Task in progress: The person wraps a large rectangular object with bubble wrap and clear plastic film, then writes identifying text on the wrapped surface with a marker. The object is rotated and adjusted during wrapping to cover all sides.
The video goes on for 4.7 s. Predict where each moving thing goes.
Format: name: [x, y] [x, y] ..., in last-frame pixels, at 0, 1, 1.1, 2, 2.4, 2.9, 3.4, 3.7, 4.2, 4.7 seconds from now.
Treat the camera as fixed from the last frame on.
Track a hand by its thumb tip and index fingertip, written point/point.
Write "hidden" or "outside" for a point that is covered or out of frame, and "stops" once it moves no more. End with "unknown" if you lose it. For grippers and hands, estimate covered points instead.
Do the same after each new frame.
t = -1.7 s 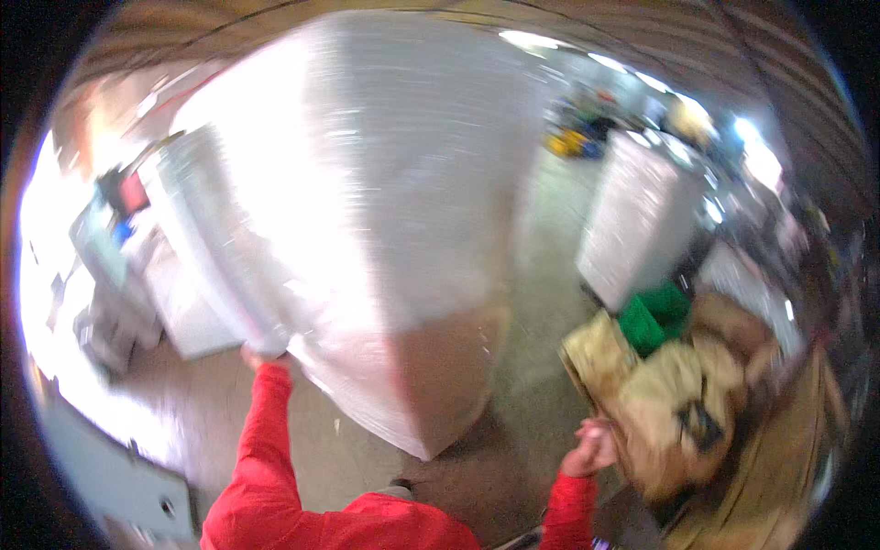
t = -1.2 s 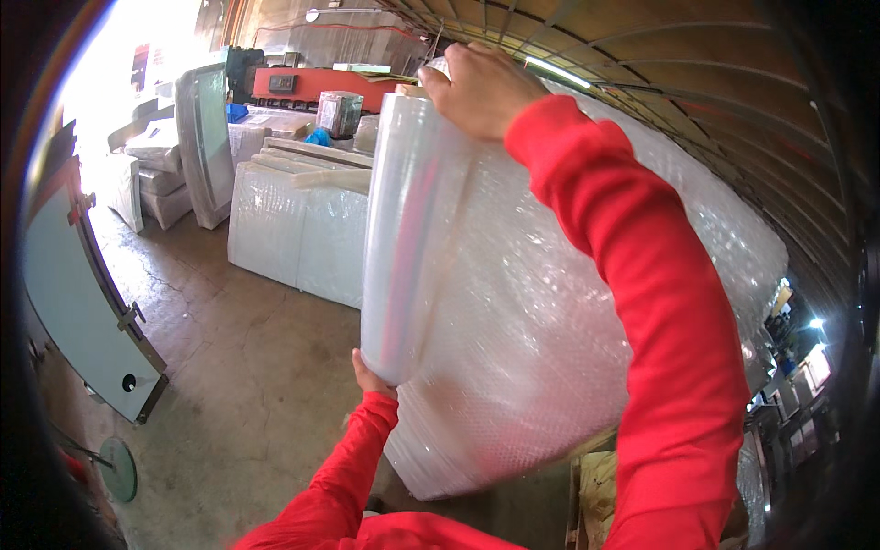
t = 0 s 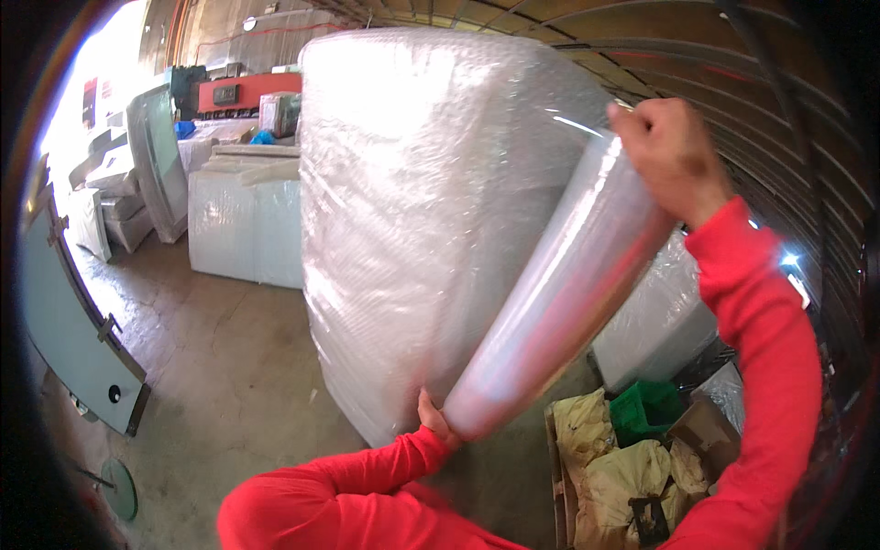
roll of clear stretch film: [564, 289] [380, 293] [400, 305] [618, 198] [581, 165] [544, 146] [564, 169] [575, 183] [565, 193] [451, 115]
left hand: [422, 385]/[472, 391] [401, 425]/[398, 408] [404, 426]/[395, 415] [549, 302]/[547, 283] [525, 259]/[532, 242] [504, 251]/[501, 238] [519, 255]/[499, 260] [495, 254]/[500, 269] [539, 273]/[525, 272] [442, 211]/[428, 196]
right hand: [613, 107]/[643, 145] [541, 136]/[531, 138] [592, 174]/[571, 168] [697, 177]/[684, 178] [637, 128]/[627, 128] [603, 108]/[592, 108] [620, 120]/[609, 119] [622, 120]/[622, 121] [622, 128]/[622, 124] [495, 66]/[481, 65]

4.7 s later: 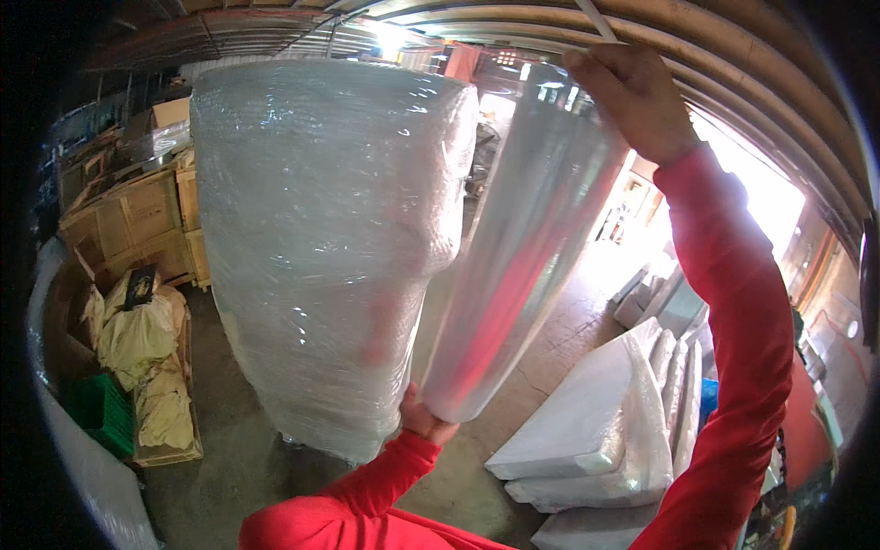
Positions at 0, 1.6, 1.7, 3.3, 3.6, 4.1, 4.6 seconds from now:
roll of clear stretch film: [523, 247] [495, 168] [491, 168] [402, 192] [440, 148] [423, 137] [287, 114]
left hand: [411, 382]/[445, 367] [468, 302]/[454, 296] [448, 296]/[448, 277] [417, 236]/[404, 243] [431, 233]/[423, 241] [412, 223]/[398, 225] [299, 214]/[281, 204]
right hand: [561, 57]/[581, 86] [566, 115]/[551, 107] [555, 113]/[542, 108] unknown

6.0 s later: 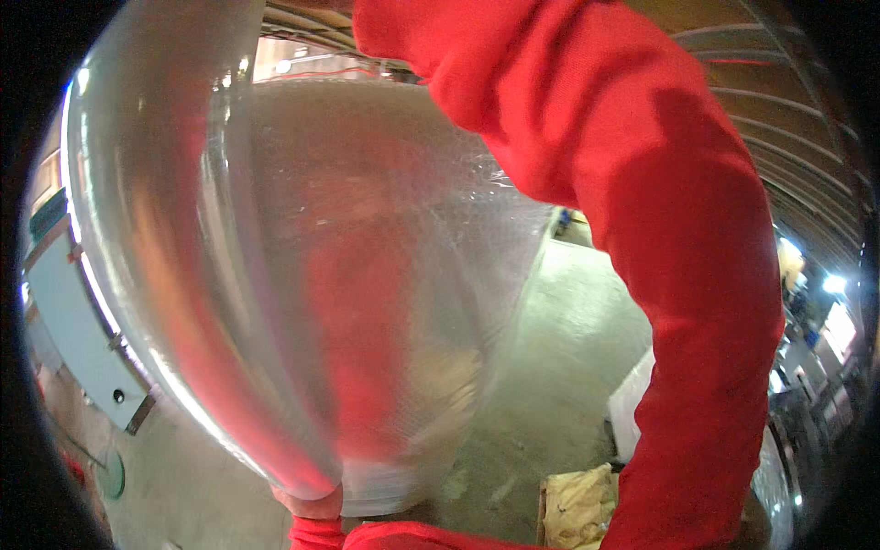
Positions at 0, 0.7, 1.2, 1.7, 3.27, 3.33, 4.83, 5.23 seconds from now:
roll of clear stretch film: [172, 275] [340, 280] [385, 344] [471, 276] [494, 170] [494, 168] [512, 177] [501, 154]
left hand: [272, 462]/[285, 437] [342, 489]/[353, 443] [397, 496]/[391, 446] [470, 475]/[452, 432] [515, 287]/[477, 266] [515, 291]/[476, 269] [618, 160]/[591, 159] [598, 158]/[606, 146]
right hand: [263, 28]/[371, 48] [319, 86]/[403, 84] [505, 33]/[475, 43] [638, 85]/[574, 48] [515, 61]/[498, 47] [522, 66]/[502, 50] [391, 111]/[378, 109] [413, 119]/[408, 108]

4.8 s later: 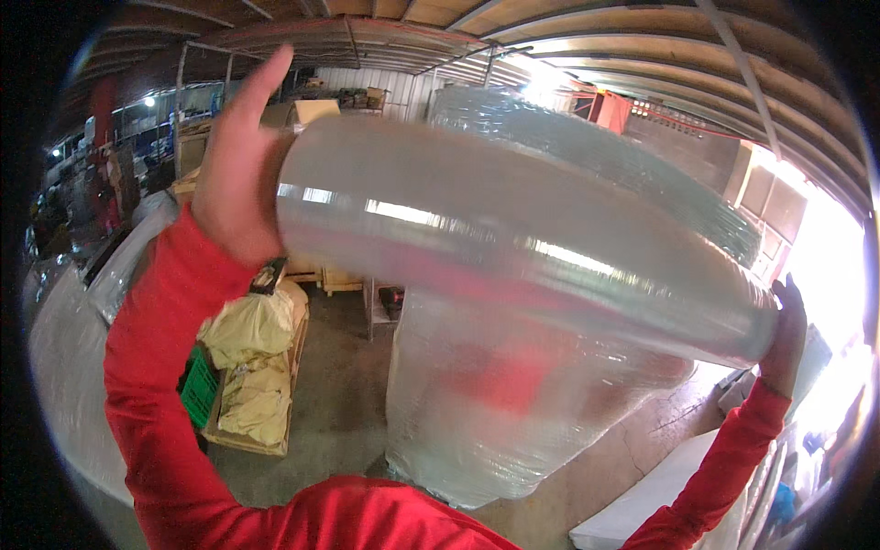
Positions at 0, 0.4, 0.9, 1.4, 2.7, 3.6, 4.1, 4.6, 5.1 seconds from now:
roll of clear stretch film: [529, 241] [554, 182] [572, 96] [595, 102] [548, 99] [548, 97] [592, 111] [605, 94] [590, 98]
left hand: [275, 72]/[371, 101] [395, 92]/[408, 73] outside/[457, 30] [486, 29]/[488, 39] [539, 86]/[559, 68] [525, 57]/[559, 68] [570, 90]/[602, 98] [660, 113]/[689, 128] [710, 123]/[751, 148]
right hand: [790, 293]/[780, 277] [801, 328]/[808, 301] [821, 179]/[796, 173] [742, 98]/[756, 99] [392, 268]/[420, 228] [451, 72]/[464, 48] [522, 57]/[513, 72] [471, 27]/[449, 8] [468, 49]/[457, 46]

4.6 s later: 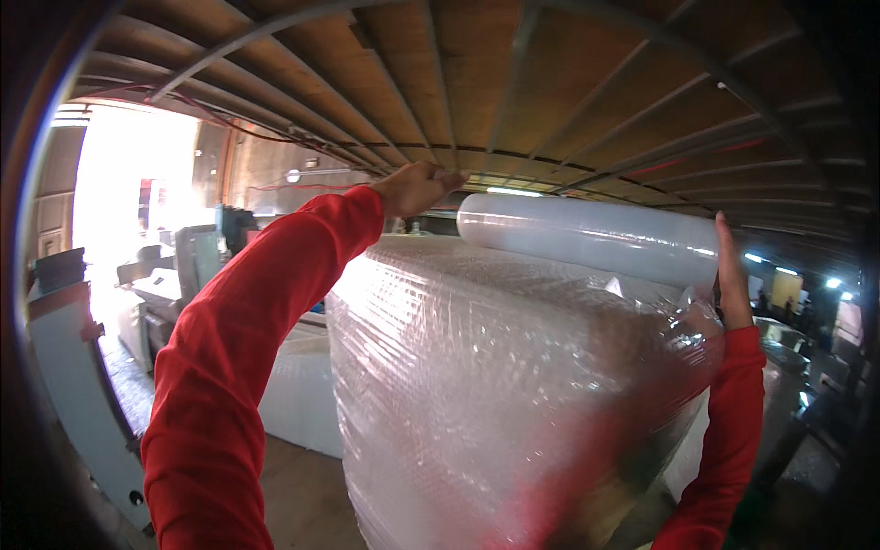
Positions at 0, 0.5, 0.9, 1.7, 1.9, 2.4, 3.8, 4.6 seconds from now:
roll of clear stretch film: [591, 236] [594, 239] [589, 231] [410, 192] [373, 234] [391, 407] [434, 545] [427, 522]
left hand: [463, 175]/[447, 182] [479, 185]/[482, 197] [450, 159]/[475, 187] [311, 179]/[304, 150] [307, 212]/[292, 182] [303, 319]/[284, 298] outside [367, 370]/[370, 328]
right hand: [721, 217]/[717, 222] [739, 238]/[726, 248] [767, 216]/[743, 232] unknown

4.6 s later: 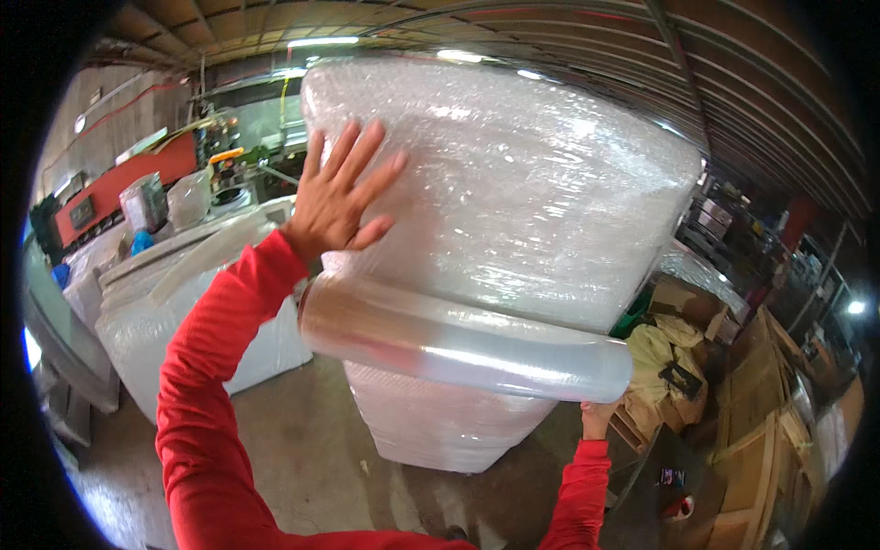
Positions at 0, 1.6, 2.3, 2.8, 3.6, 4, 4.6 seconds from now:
roll of clear stretch film: [461, 351] [492, 329] [469, 4] [497, 38] [491, 47] stops
left hand: [395, 209]/[410, 154] [288, 273]/[324, 293] outside [354, 27]/[376, 26] [446, 70]/[417, 77] [381, 77]/[356, 52] [380, 327]/[412, 295]
right hand: [596, 382]/[611, 360] [688, 349]/[695, 337] [672, 30]/[660, 40] [630, 98]/[632, 93] [582, 101]/[590, 122] [674, 150]/[673, 136] unknown

